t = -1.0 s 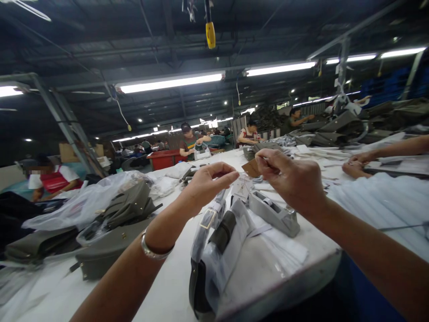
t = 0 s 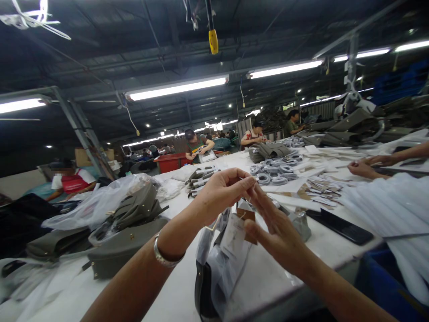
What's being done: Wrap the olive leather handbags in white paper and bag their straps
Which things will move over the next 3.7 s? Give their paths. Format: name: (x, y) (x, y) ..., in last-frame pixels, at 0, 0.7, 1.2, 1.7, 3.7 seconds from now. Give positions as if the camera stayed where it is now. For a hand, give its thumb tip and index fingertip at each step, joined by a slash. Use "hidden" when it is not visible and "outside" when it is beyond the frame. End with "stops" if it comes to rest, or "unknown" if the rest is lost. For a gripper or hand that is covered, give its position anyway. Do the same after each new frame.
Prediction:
olive leather handbag: (220, 267) (220, 267) (220, 267) (220, 267) (231, 248)
brown and white hang tags: (241, 224) hidden hidden hidden (226, 311)
left hand: (259, 178)/(254, 187) (195, 219)/(197, 220) (217, 246)/(216, 244) (195, 240)/(194, 241) outside
right hand: (244, 217)/(249, 181) (228, 249)/(223, 261) (214, 235)/(213, 249) (222, 259)/(210, 246) (209, 251)/(195, 237)

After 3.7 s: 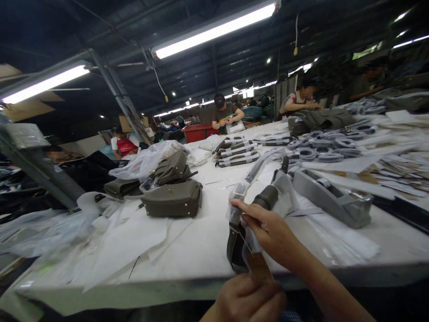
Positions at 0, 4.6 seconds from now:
olive leather handbag: (258, 216) (251, 209)
left hand: (278, 316)/(301, 306) (225, 227)/(217, 207)

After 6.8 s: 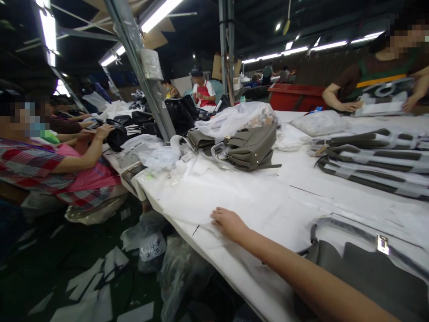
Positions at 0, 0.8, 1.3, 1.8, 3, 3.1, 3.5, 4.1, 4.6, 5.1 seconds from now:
olive leather handbag: (372, 284) outside outside outside outside stops
white wrapping paper sheet: (204, 199) (367, 293) outside outside outside outside outside outside outside outside
right hand: (213, 223)/(212, 223) outside outside outside outside outside outside outside outside outside

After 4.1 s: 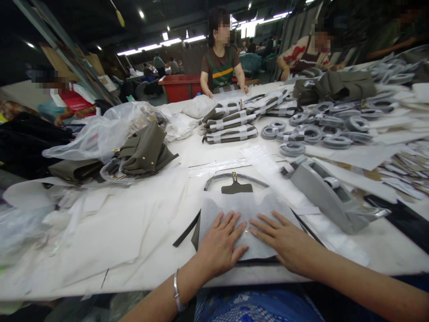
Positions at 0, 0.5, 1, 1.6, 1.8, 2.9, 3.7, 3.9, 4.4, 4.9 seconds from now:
olive leather handbag: (243, 227) (243, 227) (243, 227) (243, 225) (242, 222) (244, 229) (247, 235) (248, 231) stops
white wrapping paper sheet: (244, 226) (244, 227) (244, 212) (242, 213) (241, 209) (244, 217) (249, 227) (251, 229) (250, 228) (248, 236)
left hand: (246, 248)/(247, 223) (244, 253)/(247, 225) (233, 223)/(236, 214) (235, 210)/(226, 208) (231, 208)/(226, 204) (229, 210)/(225, 211) (243, 244)/(241, 214) (243, 248)/(242, 216) (244, 248)/(242, 217) (243, 249)/(241, 221)
right hand: (280, 247)/(249, 230) (274, 271)/(256, 236) (264, 223)/(254, 213) (254, 211)/(253, 204) (253, 206)/(255, 206) (256, 202)/(262, 208) (254, 205)/(262, 211) (253, 204)/(261, 209) (235, 182)/(230, 176) (252, 228)/(240, 229)

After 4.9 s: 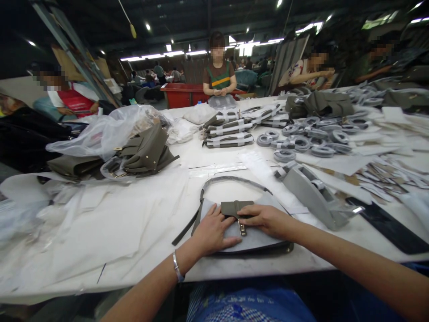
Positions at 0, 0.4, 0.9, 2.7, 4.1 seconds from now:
flat white foam strip: hidden hidden hidden (326, 172) (235, 227)
left hand: (241, 242)/(239, 218) (240, 242)/(235, 220) (246, 255)/(253, 244) unknown
right hand: (248, 223)/(237, 224) (249, 227)/(238, 227) (246, 229)/(241, 230) (348, 177)/(347, 176) (256, 240)/(243, 229)

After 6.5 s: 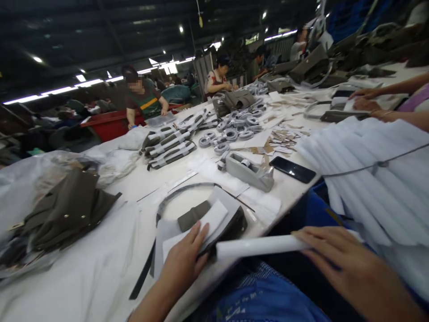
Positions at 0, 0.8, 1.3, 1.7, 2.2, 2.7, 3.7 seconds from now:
olive leather handbag: (200, 233) (199, 233) (198, 230) (200, 232) (199, 233) (191, 235) (186, 229)
white wrapping paper sheet: (198, 230) (197, 231) (197, 228) (198, 230) (197, 231) (186, 234) (179, 226)
flat white foam strip: (197, 233) (197, 234) (198, 233) (199, 235) (197, 235) (185, 238) (178, 232)
long white foam tube: (278, 244) (209, 255) (206, 253) (208, 256) (209, 257) (197, 256) (199, 232)
left hand: (199, 251)/(206, 226) (203, 251)/(207, 228) (215, 247)/(215, 224) (209, 243)/(218, 222) (208, 244)/(219, 223) (198, 244)/(206, 224) (190, 237)/(192, 221)
right hand: (295, 252)/(284, 242) (230, 247)/(215, 244) (232, 228)/(220, 224) (255, 233)/(248, 223) (247, 231)/(239, 218) (234, 225)/(230, 213) (244, 185)/(237, 185)

